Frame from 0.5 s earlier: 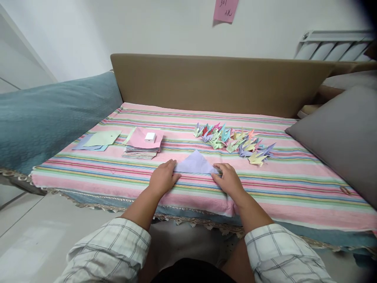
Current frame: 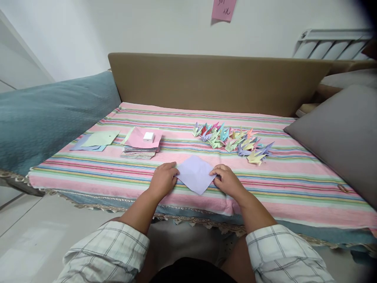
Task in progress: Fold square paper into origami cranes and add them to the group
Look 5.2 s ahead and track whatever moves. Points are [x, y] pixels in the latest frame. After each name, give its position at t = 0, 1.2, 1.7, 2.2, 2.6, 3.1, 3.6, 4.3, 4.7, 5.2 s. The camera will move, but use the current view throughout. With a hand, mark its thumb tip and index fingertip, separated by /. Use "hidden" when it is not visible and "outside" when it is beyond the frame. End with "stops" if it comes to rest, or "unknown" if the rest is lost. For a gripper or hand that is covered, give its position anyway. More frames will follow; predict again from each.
lavender square origami paper: [196, 174] [192, 175] [192, 171] [195, 166] [198, 166] [198, 172] [198, 171] [196, 174] [199, 176] [199, 175]
left hand: [174, 177]/[179, 174] [178, 165]/[173, 171] [183, 168]/[179, 172] [186, 170]/[183, 176] [191, 177]/[189, 177] [187, 186]/[193, 177] [187, 185]/[191, 181] [189, 179]/[191, 171] stops
right hand: [217, 178]/[209, 175] [210, 171]/[207, 167] [195, 181]/[193, 174] [195, 178]/[194, 170] [195, 178]/[194, 171] [200, 177]/[197, 174] [196, 179]/[195, 174] [199, 178]/[196, 173] [224, 160]/[216, 153] [218, 163]/[207, 156]

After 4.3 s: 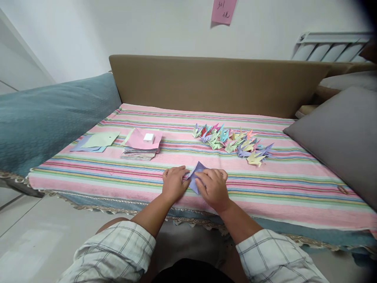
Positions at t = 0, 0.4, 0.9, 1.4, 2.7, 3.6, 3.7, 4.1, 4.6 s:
lavender square origami paper: [196, 175] [199, 177] [199, 177] [198, 179] stops
left hand: [189, 180]/[191, 172] [189, 179]/[190, 172] [189, 179]/[190, 170] [189, 179]/[191, 171] [190, 183]/[198, 177] [190, 188]/[199, 179] [189, 187]/[199, 179] [190, 187]/[197, 181] [191, 188]/[190, 184]
right hand: [199, 179]/[196, 174] [224, 161]/[216, 155] [217, 164]/[207, 157] [212, 167]/[202, 160] [205, 176]/[200, 174] [202, 178]/[195, 172] [203, 178]/[197, 173] [206, 181]/[203, 178] [206, 181]/[205, 182]

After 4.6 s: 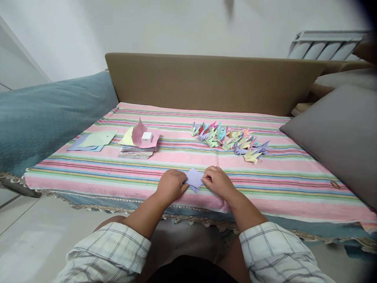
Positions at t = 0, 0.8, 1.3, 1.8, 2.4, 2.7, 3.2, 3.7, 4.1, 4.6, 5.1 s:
left hand: [188, 186]/[187, 182] [181, 176]/[187, 175] [182, 175]/[186, 173] [183, 181]/[184, 183] [185, 181]/[188, 181] [186, 182]/[191, 179] [193, 194]/[190, 185] [192, 186]/[192, 178] [194, 187]/[192, 175] stops
right hand: [203, 179]/[202, 179] [198, 181]/[195, 177] [197, 182]/[194, 177] [198, 183]/[195, 177] [196, 183]/[193, 177] [197, 182]/[193, 177] [197, 182]/[193, 176] [196, 182]/[193, 177] [197, 181]/[194, 177] [199, 181]/[199, 181] [198, 181]/[199, 182]

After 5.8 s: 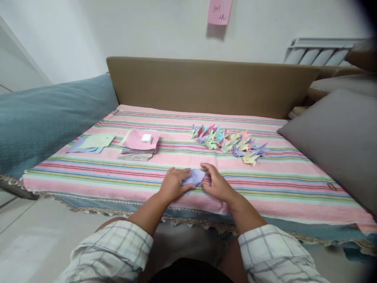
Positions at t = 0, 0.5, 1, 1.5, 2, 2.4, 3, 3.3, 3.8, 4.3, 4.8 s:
lavender square origami paper: [195, 177] [193, 179] [193, 181] [192, 182] [192, 180] [192, 181] [190, 182] [190, 183] [190, 183] [189, 183] [187, 184]
left hand: [195, 188]/[194, 176] [196, 188]/[194, 178] [195, 184]/[189, 185] [191, 181]/[186, 185] [188, 188]/[186, 185] [186, 189]/[188, 186] [189, 186]/[182, 188] [188, 187]/[182, 188] [188, 187]/[183, 187] [183, 186]/[179, 188] [169, 179]/[170, 174]
right hand: [204, 183]/[199, 165] [199, 181]/[199, 183] [200, 182]/[200, 184] [200, 180]/[200, 182] [198, 188]/[196, 185] [196, 189]/[195, 186] [194, 183]/[196, 185] stops

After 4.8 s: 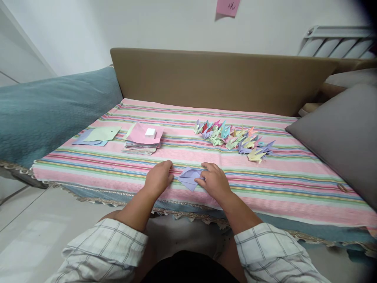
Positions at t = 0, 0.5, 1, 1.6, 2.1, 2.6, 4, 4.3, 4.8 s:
lavender square origami paper: [190, 178] [193, 174] [194, 174] stops
left hand: [172, 173]/[173, 169] [193, 194]/[199, 191] [197, 195]/[203, 185] [197, 198]/[203, 185] [197, 199]/[203, 185] [198, 200]/[204, 186] [197, 208]/[206, 191] stops
right hand: [197, 179]/[200, 180] [198, 178]/[201, 178] [207, 175]/[207, 178] [207, 176]/[207, 180] [203, 177]/[203, 178] [203, 178]/[204, 179] [212, 179]/[211, 176] [218, 173]/[216, 173] [205, 177]/[215, 184]

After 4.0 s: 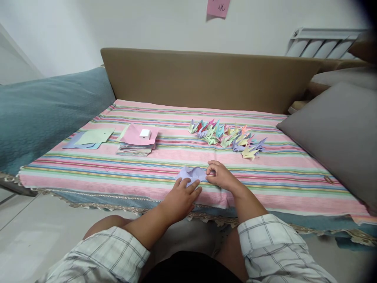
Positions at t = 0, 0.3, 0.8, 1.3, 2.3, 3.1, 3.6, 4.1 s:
left hand: [194, 207]/[202, 190] [194, 207]/[202, 190] [194, 207]/[202, 190] [194, 207]/[202, 191] [195, 207]/[202, 191] [196, 208]/[202, 191] [197, 198]/[201, 187] [191, 171]/[192, 167]
right hand: [208, 178]/[206, 175] [214, 172]/[211, 172] [201, 176]/[210, 183] [201, 177]/[211, 183] [206, 178]/[212, 182] [203, 178]/[204, 172] [201, 174]/[202, 174] [201, 174]/[202, 173]

